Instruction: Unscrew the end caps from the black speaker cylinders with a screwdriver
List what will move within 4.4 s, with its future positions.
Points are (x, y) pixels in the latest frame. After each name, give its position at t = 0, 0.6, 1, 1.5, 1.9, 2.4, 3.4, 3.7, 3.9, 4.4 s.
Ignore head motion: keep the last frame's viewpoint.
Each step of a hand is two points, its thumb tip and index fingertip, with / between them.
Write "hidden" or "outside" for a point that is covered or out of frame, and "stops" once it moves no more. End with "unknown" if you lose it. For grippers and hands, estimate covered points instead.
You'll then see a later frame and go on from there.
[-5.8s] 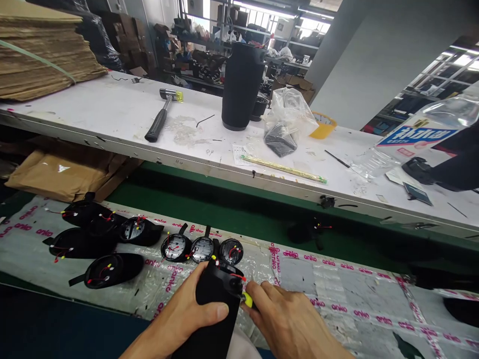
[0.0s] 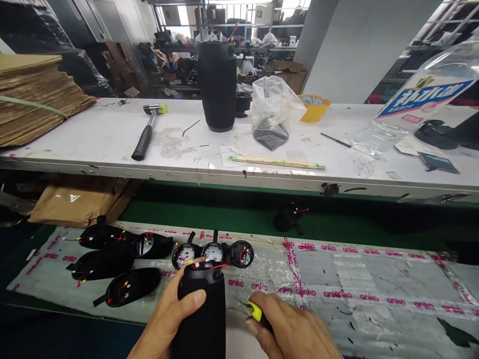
yellow and black hand tool: (257, 313) (243, 301) (251, 301) (250, 302) (250, 300) (249, 297) (265, 288) (278, 246) (275, 231) (266, 217)
black speaker cylinder: (201, 312) (209, 319) (214, 322) (215, 324) (217, 323) (218, 322) (202, 319) (205, 300) (224, 300) (230, 283)
black speaker cylinder: (286, 218) (286, 218) (286, 218) (286, 218) (286, 218) (286, 218) (286, 218) (286, 218) (286, 218) (262, 209)
left hand: (207, 288)/(205, 260) (222, 302)/(215, 262) (229, 310)/(219, 261) (230, 308)/(219, 264) (232, 308)/(221, 265) (234, 306)/(221, 265) (197, 275)/(202, 261) (203, 308)/(203, 269) (219, 311)/(224, 276) (226, 300)/(234, 270)
right hand: (253, 316)/(250, 307) (249, 307)/(243, 295) (266, 305)/(250, 294) (271, 310)/(253, 302) (278, 311)/(258, 307) (268, 307)/(256, 302) (260, 288)/(259, 288) (272, 248)/(275, 253) (271, 234)/(273, 233) (263, 223)/(265, 215)

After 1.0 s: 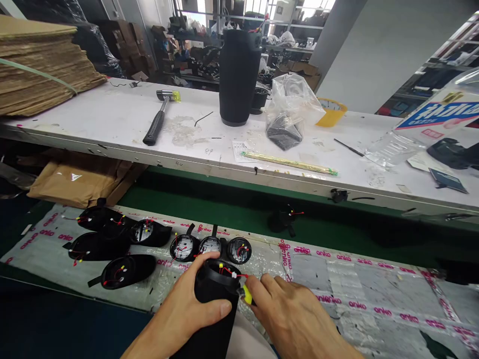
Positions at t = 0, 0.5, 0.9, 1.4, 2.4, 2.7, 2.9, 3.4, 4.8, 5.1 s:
yellow and black hand tool: (248, 295) (247, 295) (247, 294) (246, 291) (262, 283) (277, 245) (275, 231) (267, 216) (255, 289) (256, 291)
black speaker cylinder: (212, 311) (213, 313) (214, 312) (216, 311) (198, 307) (200, 290) (218, 291) (225, 276) hidden hidden
black speaker cylinder: (280, 219) (280, 219) (280, 219) (280, 219) (280, 219) (280, 219) (280, 219) (270, 207) hidden hidden
left hand: (229, 301)/(220, 254) (229, 299)/(220, 256) (231, 300)/(221, 257) (233, 297)/(221, 257) (197, 265)/(200, 252) (197, 297)/(201, 259) (212, 302)/(221, 268) (220, 292)/(230, 264) (222, 292)/(217, 251) (224, 295)/(218, 251)
right hand: (263, 300)/(248, 288) (267, 305)/(250, 296) (274, 307)/(255, 302) (264, 303)/(253, 296) (258, 284)/(255, 284) (271, 247)/(273, 252) (271, 233)/(272, 232) (262, 221)/(265, 214) (254, 294)/(253, 287) (254, 294)/(254, 291)

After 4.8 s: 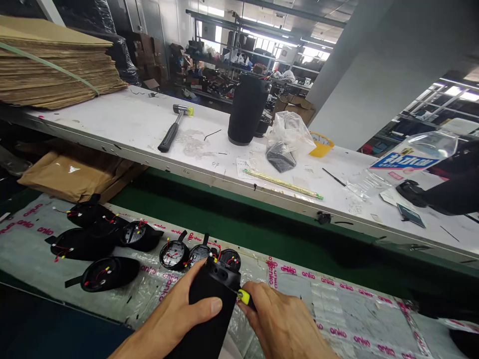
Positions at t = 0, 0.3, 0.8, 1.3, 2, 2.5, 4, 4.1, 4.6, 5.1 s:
yellow and black hand tool: (245, 297) (245, 300) (245, 309) (239, 306) (257, 308) hidden (236, 306) (237, 307) (263, 292) (241, 307)
black speaker cylinder: (209, 310) (211, 307) (217, 303) (231, 301) (230, 283) (216, 292) (232, 301) (232, 296) stops
left hand: (213, 299)/(210, 259) (215, 302)/(211, 259) (218, 306)/(210, 264) (220, 306)/(214, 269) (215, 304)/(228, 275) (215, 304)/(227, 278) (224, 308)/(214, 270) (223, 306)/(219, 270) (201, 278)/(213, 288) (202, 289)/(205, 267)
right hand: (244, 301)/(243, 296) (243, 302)/(243, 301) (245, 314)/(247, 311) (241, 312)/(241, 310) (246, 288)/(240, 281) unknown

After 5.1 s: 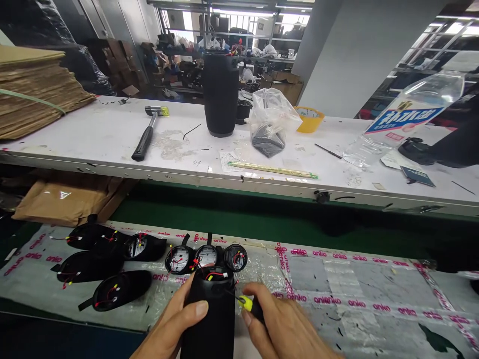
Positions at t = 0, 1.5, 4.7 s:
yellow and black hand tool: (249, 304) (230, 309) hidden
black speaker cylinder: (209, 316) (200, 311) (216, 315)
left hand: (202, 296)/(207, 270) (210, 293)/(198, 266) (218, 311)/(221, 259)
right hand: (250, 316)/(242, 296) (228, 315)/(230, 298) unknown

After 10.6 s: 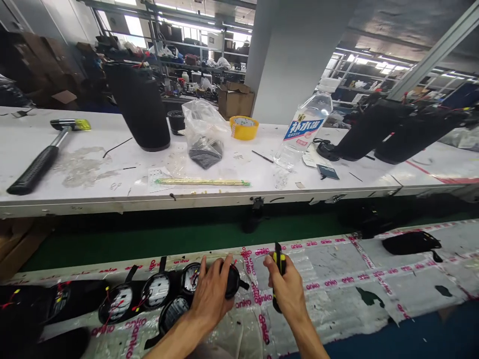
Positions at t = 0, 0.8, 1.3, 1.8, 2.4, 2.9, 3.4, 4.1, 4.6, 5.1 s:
yellow and black hand tool: (278, 267) (281, 245) (245, 310) (215, 315) (227, 321) (215, 313) (218, 324) (210, 349) (201, 354) (206, 353)
black speaker cylinder: (227, 282) (216, 285) stops
black speaker cylinder: (252, 218) (248, 242) (175, 348) (159, 358) outside (166, 357) outside outside outside outside
left hand: (226, 296)/(233, 258) (202, 307)/(205, 266) (159, 347)/(205, 303) (145, 341)/(178, 292) outside/(182, 309) outside/(177, 299) outside/(192, 312) outside/(179, 314) outside/(175, 309) outside/(178, 310)
right hand: (270, 256)/(270, 259) (266, 247)/(269, 243) (224, 331)/(224, 306) (195, 344)/(203, 290) (214, 309)/(220, 293) (197, 322)/(210, 289) (205, 320)/(208, 302) (202, 357)/(201, 340) outside/(201, 343) (199, 357)/(203, 322)

